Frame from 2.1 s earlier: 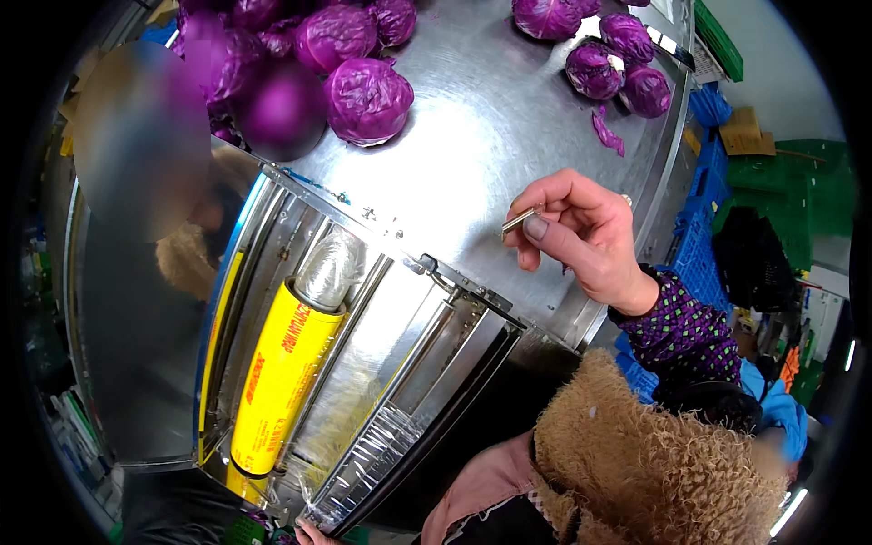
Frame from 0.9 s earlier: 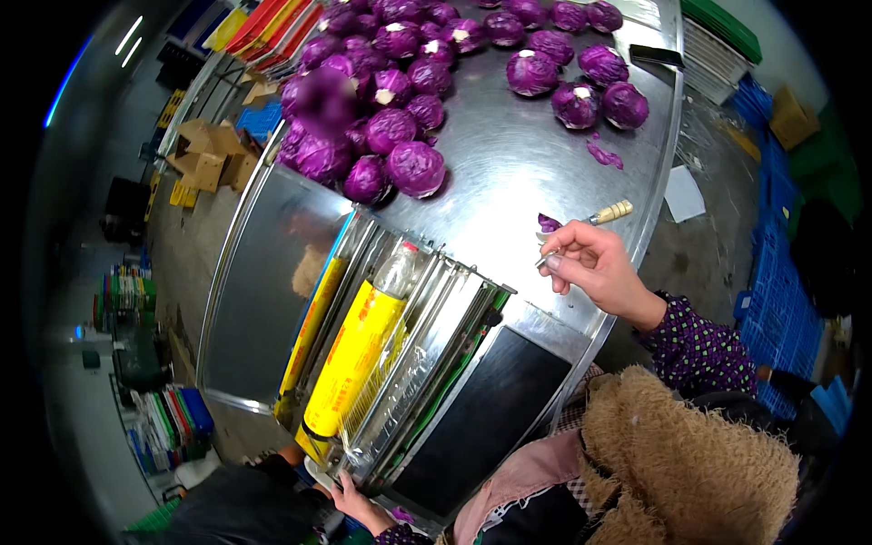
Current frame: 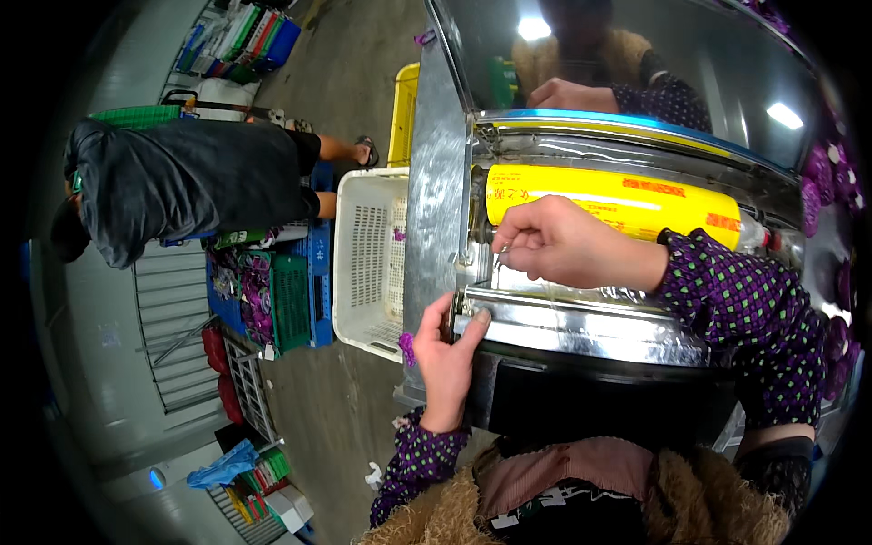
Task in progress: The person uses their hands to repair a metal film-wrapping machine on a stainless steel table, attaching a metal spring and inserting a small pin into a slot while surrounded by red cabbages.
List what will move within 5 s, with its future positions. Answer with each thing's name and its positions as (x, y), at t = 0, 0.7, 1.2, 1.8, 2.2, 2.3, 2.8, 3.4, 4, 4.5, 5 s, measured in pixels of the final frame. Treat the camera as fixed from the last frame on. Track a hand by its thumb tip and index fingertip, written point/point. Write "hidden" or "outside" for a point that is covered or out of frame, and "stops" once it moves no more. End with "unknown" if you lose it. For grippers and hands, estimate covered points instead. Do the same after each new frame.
small metal spring pin: (500, 256) (477, 269) (481, 259) (474, 285) (470, 303) (472, 301) stops
left hand: (485, 316)/(460, 292) (479, 366)/(438, 330) (469, 384)/(426, 354) (490, 379)/(444, 340) (487, 371)/(449, 336) (488, 367)/(449, 330) (487, 363)/(446, 324) (496, 367)/(455, 328) (497, 356)/(458, 322) (499, 356)/(460, 319) (494, 350)/(457, 316)
right hand: (510, 262)/(505, 259) (490, 270)/(483, 277) (489, 261)/(493, 266) (486, 287)/(475, 281) (487, 302)/(478, 299) (487, 302)/(477, 301) (484, 295)/(477, 301) (494, 303)/(479, 296) (482, 299)/(484, 298) (488, 293)/(489, 293) (484, 288)/(488, 295)

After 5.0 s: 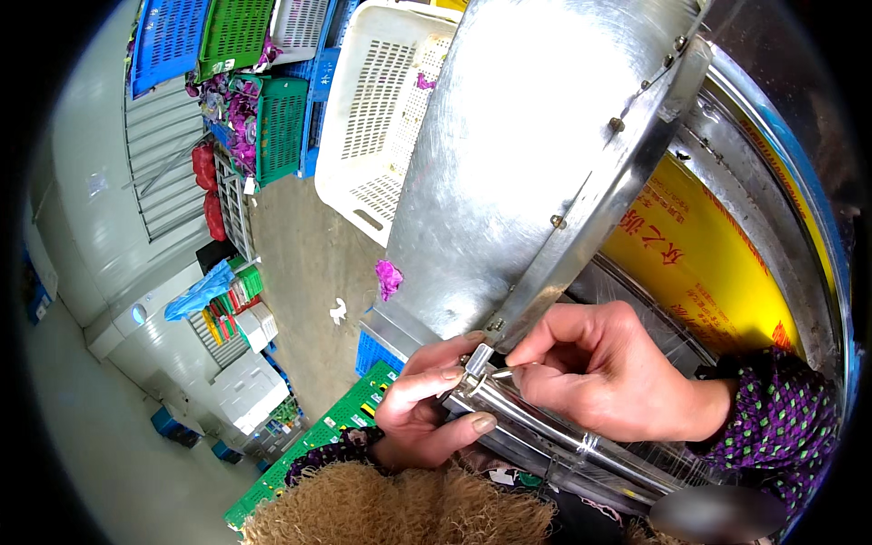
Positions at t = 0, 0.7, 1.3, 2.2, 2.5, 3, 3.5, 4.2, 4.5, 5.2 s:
small metal spring pin: (501, 373) (501, 375) (528, 347) (591, 300) (595, 281) (582, 287) (560, 304) (572, 288) (570, 282) (565, 283)
left hand: (490, 425)/(458, 373) (496, 423)/(463, 369) (493, 365)/(486, 347) (536, 380)/(505, 347) (557, 362)/(517, 332) (562, 351)/(512, 325) (555, 360)/(503, 335) (560, 360)/(505, 329) (558, 362)/(500, 331) (554, 363)/(500, 337)
right hand: (520, 374)/(521, 381) (524, 376)/(514, 376) (549, 349)/(542, 344) (597, 304)/(588, 293) (600, 294)/(594, 282) (594, 300)/(572, 277) (575, 317)/(560, 296) (579, 273)/(574, 294) (576, 288)/(575, 291) (568, 280)/(560, 280)

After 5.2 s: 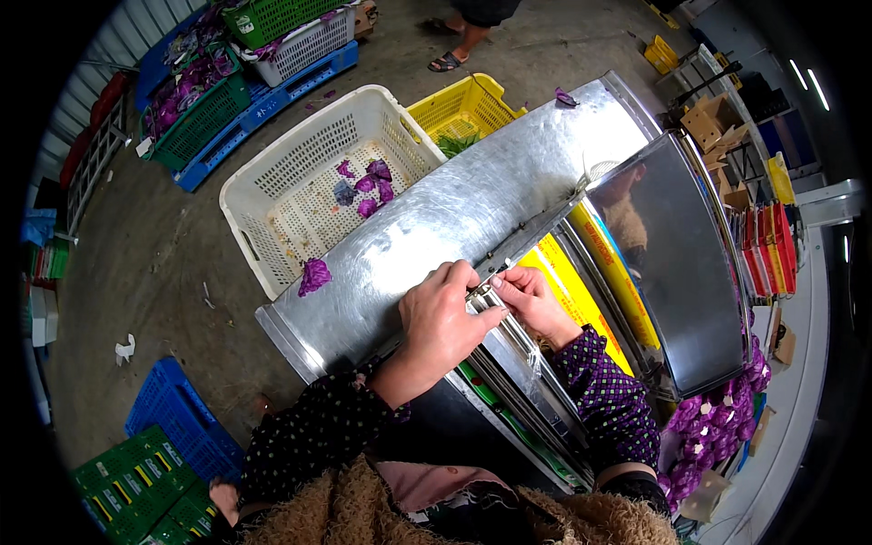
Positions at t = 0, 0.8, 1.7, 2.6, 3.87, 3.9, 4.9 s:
small metal spring pin: (486, 285) (489, 285) (489, 284) (491, 286) (474, 265) (474, 264) (466, 260)
left hand: (496, 309)/(472, 286) (495, 311)/(472, 287) (498, 311)/(474, 287) (494, 312)/(474, 282) (480, 271)/(478, 270) (480, 271)/(478, 269) (475, 265)/(469, 263)
right hand: (492, 280)/(480, 286) (497, 284)/(493, 288) (495, 282)/(488, 288) (506, 288)/(504, 281) (480, 273)/(471, 267) (480, 271)/(470, 265) (472, 271)/(457, 266)

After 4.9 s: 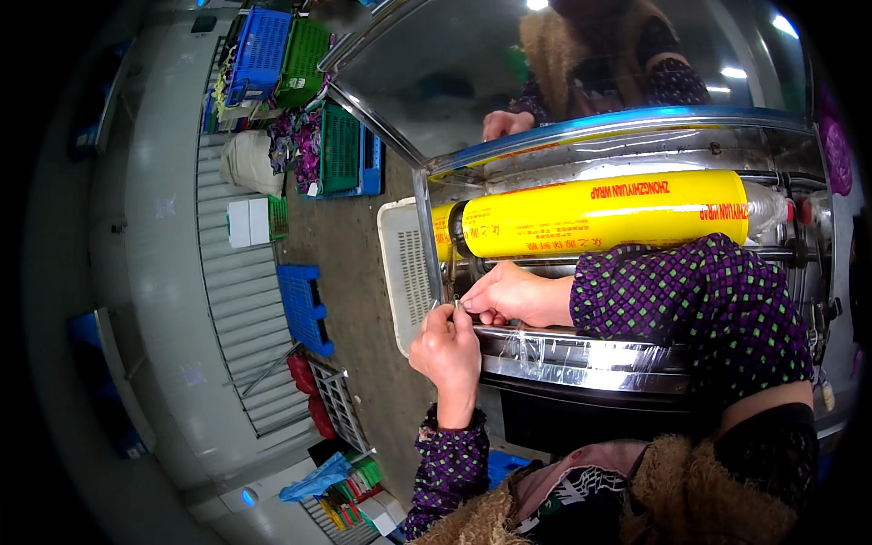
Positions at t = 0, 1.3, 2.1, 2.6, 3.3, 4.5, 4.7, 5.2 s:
small metal spring pin: (459, 304) (466, 308) (472, 309) (481, 300) (478, 300) (478, 301) (472, 305) (474, 310)
left hand: (459, 308)/(455, 312) (467, 323)/(465, 311) (476, 319)/(473, 311) (477, 310)/(472, 309) (478, 305)/(476, 307) (478, 309)/(473, 319) (475, 310)/(472, 319) (469, 313)/(467, 316)
right hand: (468, 306)/(461, 311) (472, 309)/(464, 315) (475, 310)/(470, 318) (489, 293)/(480, 298) (484, 300)/(487, 307) (477, 298)/(480, 307) (474, 305)/(477, 310) (483, 308)/(478, 311)

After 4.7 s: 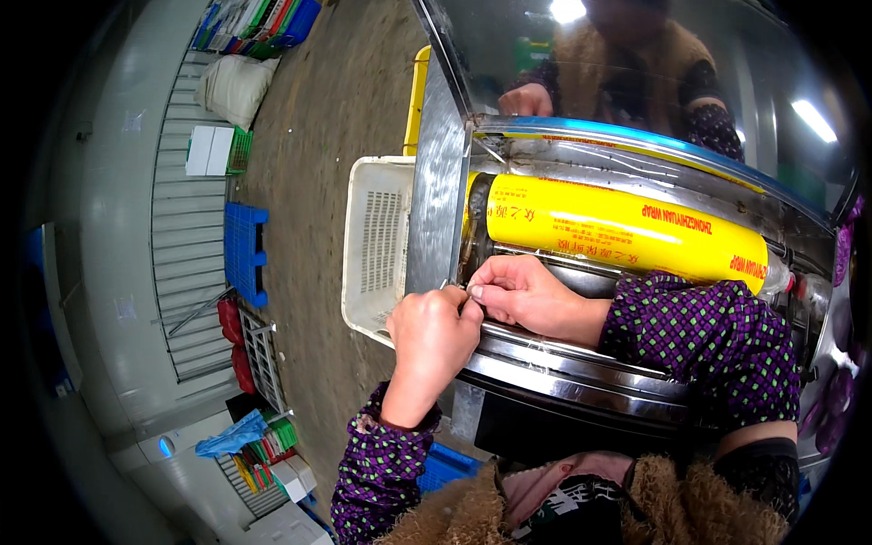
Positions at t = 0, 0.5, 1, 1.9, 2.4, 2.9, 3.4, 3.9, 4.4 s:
small metal spring pin: (469, 292) (467, 298) (466, 300) (471, 304) (471, 302) (475, 300) (472, 303) (470, 296) (493, 284)
left hand: (471, 298)/(462, 308) (462, 300)/(457, 303) (466, 301)/(462, 306) (476, 309)/(471, 312) (465, 316)/(451, 306) stops
right hand: (472, 292)/(472, 299) (481, 298)/(470, 300) (474, 305)/(471, 311) (477, 303)/(473, 313) (477, 300)/(482, 313) (480, 296)/(483, 309) (476, 307)/(483, 315) (472, 302)/(475, 310) (494, 288)/(487, 290)

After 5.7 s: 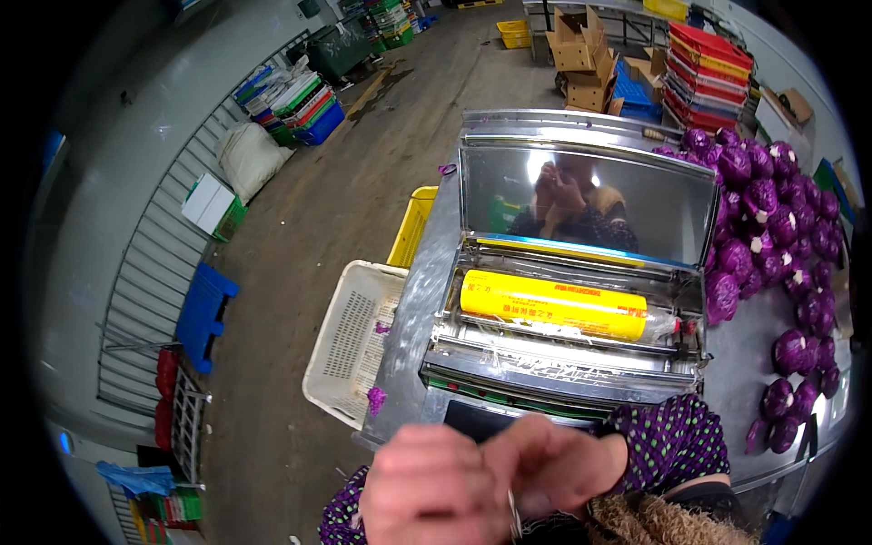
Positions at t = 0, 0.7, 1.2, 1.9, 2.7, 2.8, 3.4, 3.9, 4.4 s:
small metal spring pin: (515, 515) hidden hidden hidden hidden hidden (469, 400) (473, 352) (465, 341)
left hand: (500, 489)/(486, 500) outside outside outside outside outside (472, 406)/(464, 383) (474, 364)/(459, 336) (454, 358)/(446, 343)
right hand: (521, 495)/(485, 494) outside outside outside outside outside (493, 405)/(479, 397) (489, 352)/(479, 353) (481, 339)/(472, 337)

